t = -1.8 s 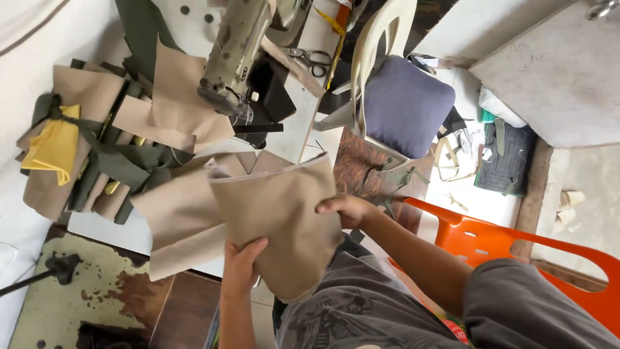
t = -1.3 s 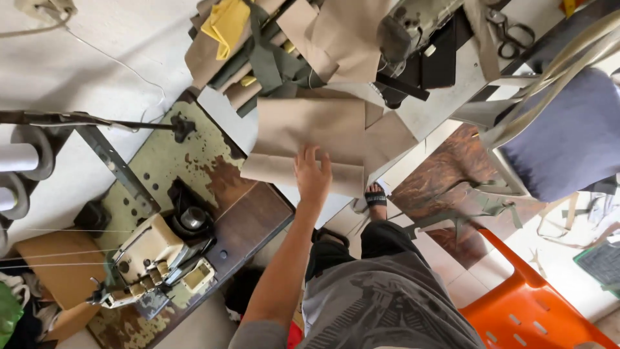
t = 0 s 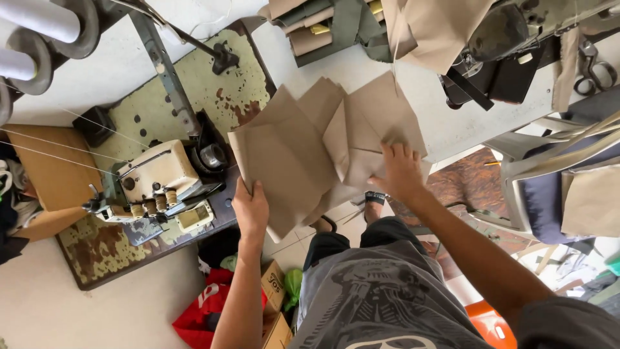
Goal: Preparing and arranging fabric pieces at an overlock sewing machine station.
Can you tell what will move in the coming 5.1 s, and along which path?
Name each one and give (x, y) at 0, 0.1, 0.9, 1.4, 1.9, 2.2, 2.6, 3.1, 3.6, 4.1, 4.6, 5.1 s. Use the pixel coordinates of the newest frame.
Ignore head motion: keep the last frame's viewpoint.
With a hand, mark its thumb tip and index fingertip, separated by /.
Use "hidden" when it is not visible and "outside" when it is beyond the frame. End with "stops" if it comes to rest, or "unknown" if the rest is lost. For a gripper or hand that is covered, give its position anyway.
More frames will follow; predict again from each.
small folded bundle of beige fabric strips: (341, 141) (341, 141) (320, 140) (324, 213) (352, 176) (363, 165) (361, 166) (399, 154) (457, 119) (478, 116) stops
large beige cut fabric piece: (283, 167) (278, 158) (296, 153) (296, 153) (296, 153) (296, 153) (296, 153) (296, 153) (296, 153) (297, 159) (400, 196) (434, 150)
left hand: (257, 184)/(252, 174) (249, 179)/(234, 162) (277, 145)/(281, 150) (279, 236)/(270, 222) (345, 172)/(344, 161) (353, 167)/(344, 159) (347, 153)/(359, 146) (378, 136)/(387, 124) (395, 119)/(369, 109) (351, 149)/(342, 132) (256, 55)/(262, 47) (457, 208)/(432, 153)
right hand: (370, 178)/(383, 145) (371, 175)/(380, 148) (363, 158)/(316, 180) (379, 167)/(380, 163) (372, 148)/(376, 147) (372, 148)/(378, 143) (379, 160)/(366, 159) (425, 173)/(409, 164) (470, 131)/(470, 124) (382, 132)/(395, 123) (471, 194)/(481, 193) (457, 220)/(457, 221)

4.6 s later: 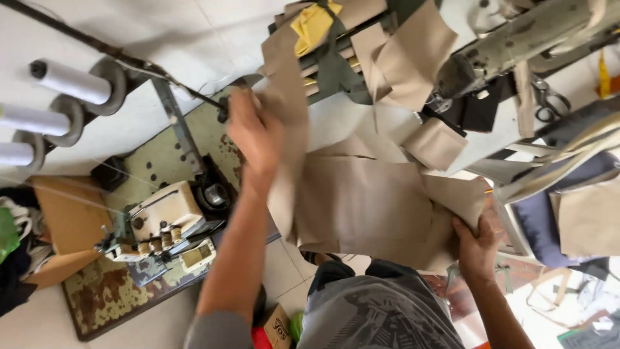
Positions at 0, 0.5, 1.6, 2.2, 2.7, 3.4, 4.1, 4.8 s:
large beige cut fabric piece: (358, 206) (402, 175) (416, 166) (355, 188) outside outside outside outside
large beige cut fabric piece: hidden hidden (419, 162) (419, 162) (353, 175) (169, 307) stops
left hand: (251, 108)/(255, 102) (437, 229)/(410, 181) (431, 213)/(422, 208) (256, 188)/(260, 181) (249, 169)/(248, 167) outside (121, 289)/(120, 285) (130, 293)/(125, 279)
right hand: (453, 217)/(462, 216) (445, 243)/(445, 245) (408, 232)/(423, 206) (446, 252)/(470, 233) (322, 195)/(321, 171) outside/(148, 335) (173, 312)/(180, 312) (165, 310)/(167, 314)

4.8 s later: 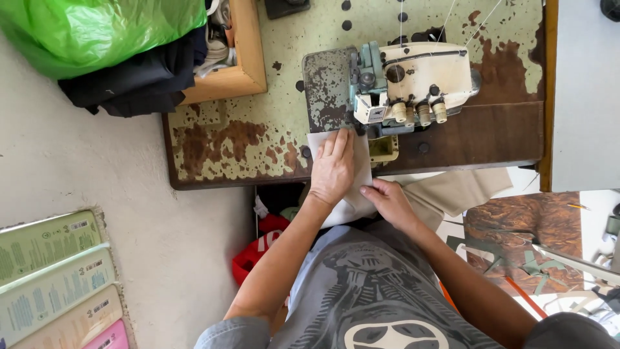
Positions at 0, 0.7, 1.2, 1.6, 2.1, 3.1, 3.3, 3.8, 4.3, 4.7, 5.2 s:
large beige cut fabric piece: (347, 179) (341, 176) (341, 173) (338, 168) (336, 165) (332, 142) (333, 144) (337, 150) (334, 143) (331, 128) (333, 122)
left hand: (349, 152)/(351, 132) (349, 157)/(351, 136) (349, 156)/(351, 135) (325, 173)/(304, 153) (323, 189)/(323, 195) (317, 195)/(317, 194) (337, 183)/(333, 182) (351, 205)/(345, 198) (347, 183)/(337, 191) (345, 168)/(319, 159) (339, 155)/(315, 123)
right hand: (363, 189)/(363, 195) (355, 191)/(364, 207) (357, 190)/(366, 207) (357, 184)/(363, 201) (359, 180)/(363, 197) (361, 155)/(357, 166) (360, 165)/(357, 174) (379, 180)/(377, 179) (380, 174)/(377, 174) (374, 163)/(372, 162) (364, 157)/(362, 161)

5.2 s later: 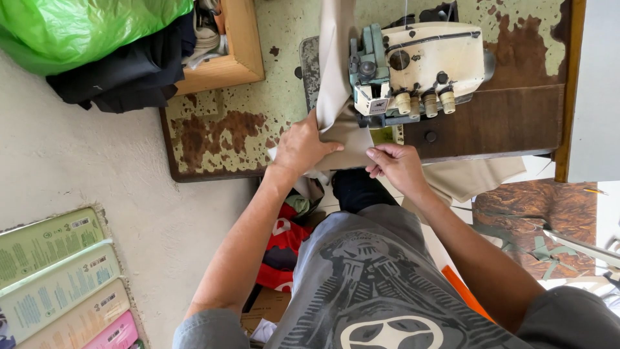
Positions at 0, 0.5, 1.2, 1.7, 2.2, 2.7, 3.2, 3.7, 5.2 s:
large beige cut fabric piece: (334, 114) (330, 110) (326, 93) (305, 134) (295, 151) (310, 160) (310, 161) (306, 155) (318, 128)
left hand: (340, 149)/(315, 115) (336, 135)/(317, 101) (331, 106)/(310, 80) (288, 148)/(281, 154) (344, 138)/(348, 116) (366, 160)/(362, 131) (356, 160)/(360, 138) (353, 159)/(360, 137) (294, 133)/(293, 148)
right hand: (368, 152)/(365, 155) (361, 142)/(363, 155) (363, 130)/(365, 149) (331, 167)/(333, 164) (349, 168)/(351, 177) (366, 185)/(367, 192) (366, 185)/(363, 189) (361, 181)/(368, 198) (360, 166)/(359, 182)

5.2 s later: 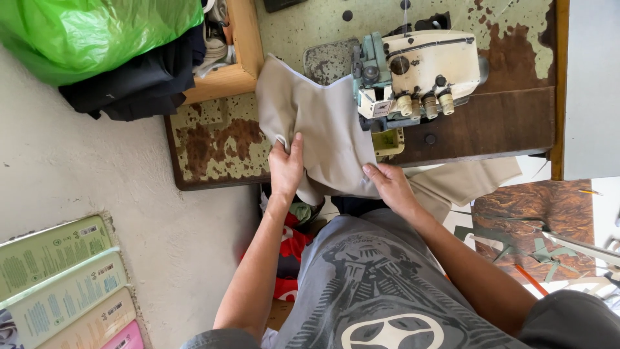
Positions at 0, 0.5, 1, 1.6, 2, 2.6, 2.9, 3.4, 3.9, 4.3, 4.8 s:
large beige cut fabric piece: (322, 131) (318, 120) (310, 115) (312, 110) (308, 109) (313, 125) (314, 122) (315, 112) (314, 105) (315, 103) (317, 101)
left hand: (299, 136)/(298, 151) (293, 115)/(289, 133) (307, 167)/(310, 173) (300, 149)/(302, 141) (334, 168)/(294, 151) (308, 176)/(303, 181) (299, 171)/(303, 181) (294, 152)/(298, 165) (288, 128)/(294, 142) (286, 105)/(290, 123) (281, 74)/(280, 84)
right hand: (363, 167)/(363, 182) (362, 162)/(364, 180) (363, 163)/(362, 179) (364, 162)/(362, 176) (363, 166)/(360, 170) (365, 201)/(370, 213) (368, 199)/(376, 215) (365, 192)/(373, 207) (362, 177)/(373, 198) (364, 170)/(374, 189) (360, 163)/(371, 183)

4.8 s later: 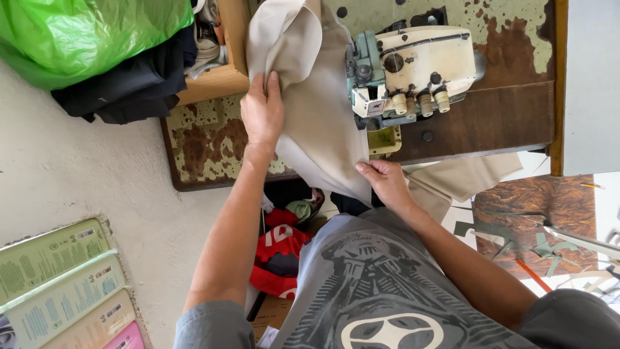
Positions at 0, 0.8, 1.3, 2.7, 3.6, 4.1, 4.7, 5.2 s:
large beige cut fabric piece: (312, 102) (312, 93) (314, 84) (318, 43) (303, 78) (290, 93) (290, 111) (290, 116)
left hand: (275, 75)/(275, 85) (352, 153)/(342, 125) (357, 152)/(349, 124) (351, 91)/(347, 59) (323, 104)/(299, 88) (349, 142)/(351, 120) (366, 158)/(363, 131) (359, 163)/(356, 139)
right hand: (356, 164)/(367, 184) (358, 162)/(356, 170) (361, 158)/(356, 161) (364, 134)/(361, 151) (328, 151)/(329, 152) (344, 180)/(344, 181) (370, 193)/(370, 196) (369, 202)/(368, 209)

